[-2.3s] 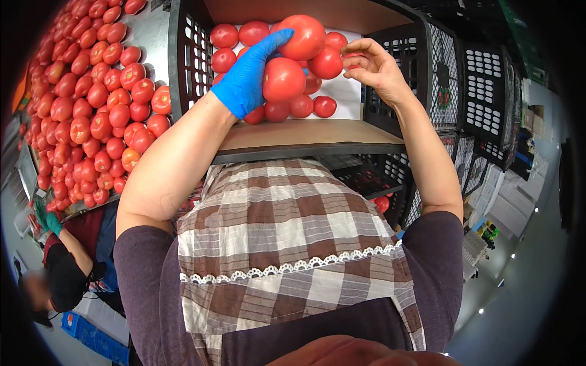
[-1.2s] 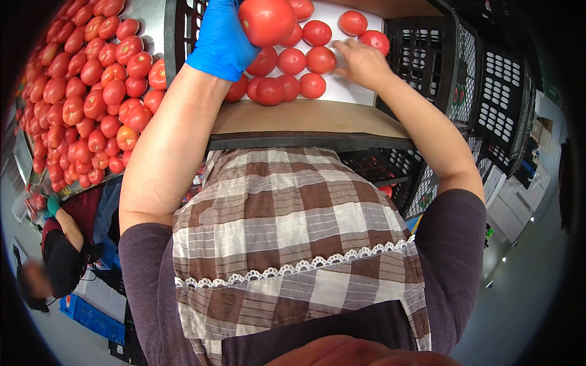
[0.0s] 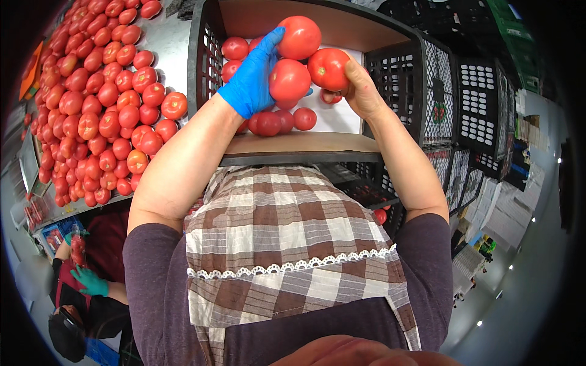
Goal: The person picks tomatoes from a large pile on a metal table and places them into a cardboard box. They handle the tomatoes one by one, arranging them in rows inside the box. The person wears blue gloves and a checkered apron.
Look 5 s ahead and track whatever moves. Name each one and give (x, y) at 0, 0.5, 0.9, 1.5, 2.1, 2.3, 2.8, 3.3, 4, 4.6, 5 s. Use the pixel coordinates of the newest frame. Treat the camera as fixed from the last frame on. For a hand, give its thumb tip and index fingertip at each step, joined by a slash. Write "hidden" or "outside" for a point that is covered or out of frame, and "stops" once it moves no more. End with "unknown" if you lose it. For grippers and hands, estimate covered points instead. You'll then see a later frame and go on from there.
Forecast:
large red tomato: (289, 81) (288, 85) (285, 85) (290, 85) (284, 74) (273, 71) (67, 103) hidden hidden hidden hidden
large red tomato: (299, 38) (299, 44) (296, 43) (298, 39) (284, 23) (263, 18) (47, 103) hidden hidden hidden hidden
small red tomato: (331, 96) (331, 96) (331, 96) (331, 96) (331, 96) (331, 96) (331, 96) (329, 96) (325, 95) (345, 131) (345, 131)
orange-red tomato: (330, 69) (329, 75) (325, 75) (326, 72) (326, 52) (312, 46) (60, 83) hidden hidden hidden hidden
left hand: (278, 27)/(305, 43) (284, 33)/(304, 50) (280, 33)/(304, 49) (273, 29)/(309, 46) (262, 20)/(308, 30) (230, 21)/(294, 23) (39, 117)/(50, 83) (39, 120)/(26, 124) (34, 123)/(31, 117) (256, 51)/(264, 42) (293, 100)/(283, 64)
right hand: (343, 56)/(325, 55) (351, 58)/(323, 61) (347, 59)/(320, 71) (334, 59)/(322, 58) (357, 48)/(319, 56) (342, 48)/(318, 48) (305, 72)/(304, 81) (302, 83)/(302, 90) (338, 99)/(334, 83) (303, 90)/(300, 64) (306, 62)/(284, 86)

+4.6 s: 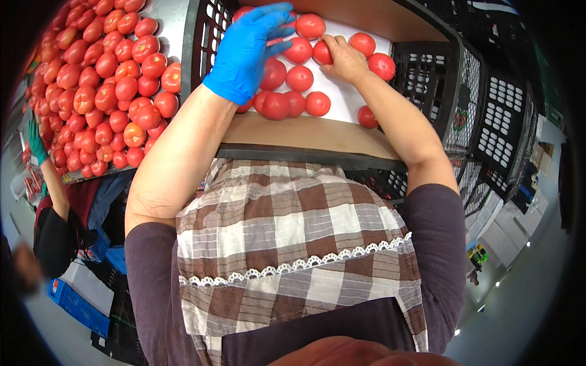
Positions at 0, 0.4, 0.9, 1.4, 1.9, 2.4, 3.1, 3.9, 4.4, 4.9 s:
small red tomato: (368, 116) (368, 116) (334, 102) (366, 103) (361, 110) (371, 108) (371, 108) (330, 65) (335, 90) (350, 88)
red tomato with a star-shaped scar: (323, 52) (322, 52) (310, 42) (291, 20) (286, 14) (279, 6) (285, 51) (280, 43) (271, 32) (270, 34)
orange-red tomato: (310, 26) (310, 26) (310, 26) (310, 26) (310, 26) (310, 26) (329, 31) (290, 8) (296, 7) (301, 7)
left hand: (280, 10)/(290, 3) (314, 71)/(309, 31) (319, 68)/(310, 21) (308, 45)/(291, 9) (298, 34)/(284, 5) (300, 10)/(297, 4) (270, 15)/(281, 20) (267, 5)/(287, 18) outside outside
right hand: (326, 66)/(326, 38) (335, 34)/(306, 56) (338, 114)/(330, 94) (375, 118)/(367, 93) (371, 122)/(359, 100) (368, 99)/(366, 85) (331, 34)/(326, 30) (335, 74)/(329, 53) (345, 99)/(335, 77) (292, 69)/(297, 45)

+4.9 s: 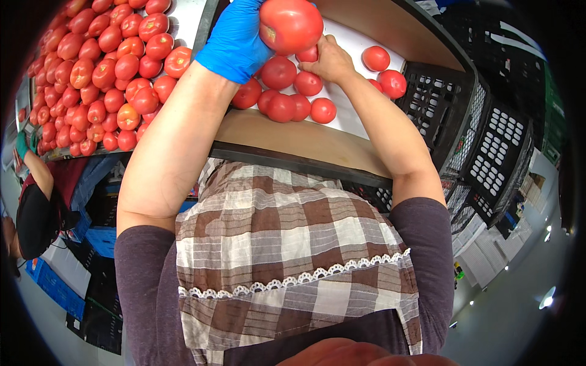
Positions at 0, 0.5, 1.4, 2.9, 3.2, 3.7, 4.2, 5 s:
red tomato with a star-shaped scar: (290, 25) (309, 55) (43, 100) hidden hidden hidden hidden hidden
orange-red tomato: (332, 1) (335, 0) (25, 102) hidden hidden hidden hidden hidden
round red tomato: (307, 52) (364, 43) hidden (356, 67) stops
round red tomato: (308, 82) (308, 82) (308, 82) (322, 76) (299, 62) (282, 61) (278, 99) (272, 59)
small red tomato: (322, 111) (322, 111) (322, 111) (322, 111) (322, 111) (323, 100) (316, 67) (283, 14)
deep red tomato: (281, 108) (281, 108) (281, 108) (281, 108) (281, 108) (281, 108) (281, 108) (333, 61)
left hand: outside outside/(337, 20) (27, 105)/(36, 87) outside (308, 72)/(313, 49) (292, 32)/(299, 38) (321, 74)/(321, 71) (288, 9)/(299, 32)
right hand: (305, 64)/(313, 40) (381, 33)/(348, 38) (335, 72)/(334, 70) (321, 78)/(319, 70) (329, 43)/(314, 62) (322, 107)/(318, 93) (345, 40)/(310, 67) (353, 45)/(316, 63)

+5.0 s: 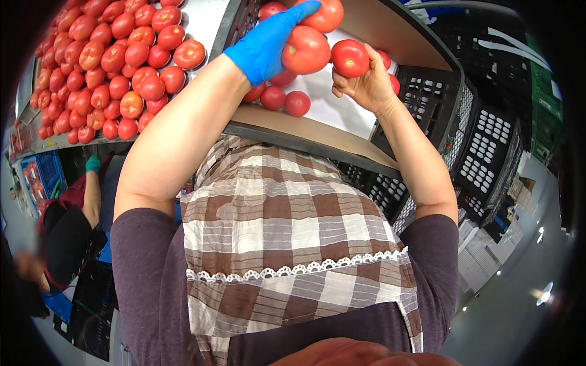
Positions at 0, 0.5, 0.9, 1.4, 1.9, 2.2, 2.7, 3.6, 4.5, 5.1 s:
round red tomato: (305, 50) (317, 58) (314, 39) (326, 29) (100, 42) hidden hidden hidden hidden hidden
small red tomato: (321, 13) (340, 30) (332, 12) outside (54, 47) hidden hidden hidden hidden hidden
deep red tomato: (350, 58) (347, 47) (346, 33) (343, 3) (70, 39) hidden hidden hidden hidden hidden
round red tomato: (297, 103) (297, 103) (307, 100) (361, 65) (324, 67) (324, 59) (324, 30) (299, 32) (299, 32) (286, 34)
round red tomato: (306, 39) (306, 39) (306, 39) (306, 39) (306, 39) (306, 39) (306, 39) (306, 39) (320, 17) (343, 36)
left hand: (319, 8)/(322, 29) outside/(347, 37) outside/(323, 2) outside (64, 44)/(88, 19) (49, 81)/(51, 81) unknown
right hand: (364, 44)/(330, 57) (340, 44)/(334, 47) (311, 110)/(302, 87) (390, 60)/(346, 51) (356, 56)/(326, 43) (353, 49)/(329, 41) (365, 25)/(329, 6) (315, 36)/(329, 18) (312, 32)/(329, 9) (282, 33)/(290, 20)

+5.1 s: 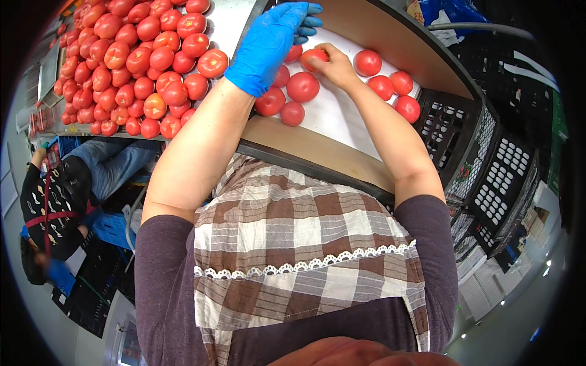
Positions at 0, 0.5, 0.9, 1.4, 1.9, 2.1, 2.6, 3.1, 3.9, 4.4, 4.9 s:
round red tomato: (314, 59) (311, 29) (300, 26) (312, 86) (305, 64) (293, 49) (304, 84) (308, 65) (338, 74) (337, 72) (333, 75)
large oval red tomato: hidden hidden (313, 53) (341, 50) (328, 21) (333, 31) (336, 32) (326, 17) (328, 20) (319, 20) (318, 24)
large red tomato with a yellow stem scar: (302, 87) (302, 87) (302, 87) (299, 90) (297, 92) (318, 76) (367, 57) (379, 54) (368, 55) (361, 55) (363, 56)
left hand: (301, 12)/(313, 9) (335, 43)/(327, 13) outside (346, 49)/(340, 42) (319, 16)/(328, 28) (337, 50)/(324, 14) (345, 44)/(341, 32) (322, 10)/(340, 27) (315, 8)/(337, 23) (305, 6)/(329, 23) (313, 13)/(325, 27)
right hand: (310, 58)/(318, 47) (292, 52)/(290, 37) (314, 35)/(303, 38) (359, 39)/(332, 53) (313, 105)/(301, 83) (312, 87)/(316, 58) (397, 53)/(350, 44) (413, 54)/(363, 45) (357, 78)/(392, 40) (364, 65)/(371, 43) (369, 67)/(378, 43)

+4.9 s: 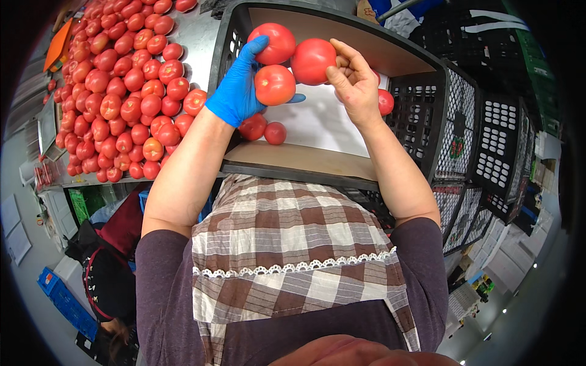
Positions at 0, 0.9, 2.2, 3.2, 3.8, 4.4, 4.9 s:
round red tomato: (275, 85) (276, 95) (258, 63) (266, 68) (269, 67) (277, 84) (280, 83)
large oval red tomato: (272, 44) (281, 52) hidden (257, 44) (268, 42) (278, 40) (286, 45)
large red tomato with a yellow stem scar: (314, 61) (329, 61) (316, 94) stops
small red tomato: hidden hidden (261, 106) (307, 77) (277, 90) hidden hidden
large red tomato: (252, 127) (252, 127) (252, 127) (252, 127) (254, 128) (322, 79) (311, 62)
left hand: (263, 36)/(282, 45) (271, 45)/(298, 61) (213, 22)/(252, 23) (232, 26)/(260, 31) (236, 21)/(263, 27) (268, 36)/(285, 43) (268, 31)/(296, 43)
right hand: (325, 69)/(330, 44) (317, 79)/(333, 43) (273, 110)/(256, 97) (311, 74)/(304, 70) (266, 138)/(250, 113) (348, 55)/(306, 74) (338, 47)/(316, 62)

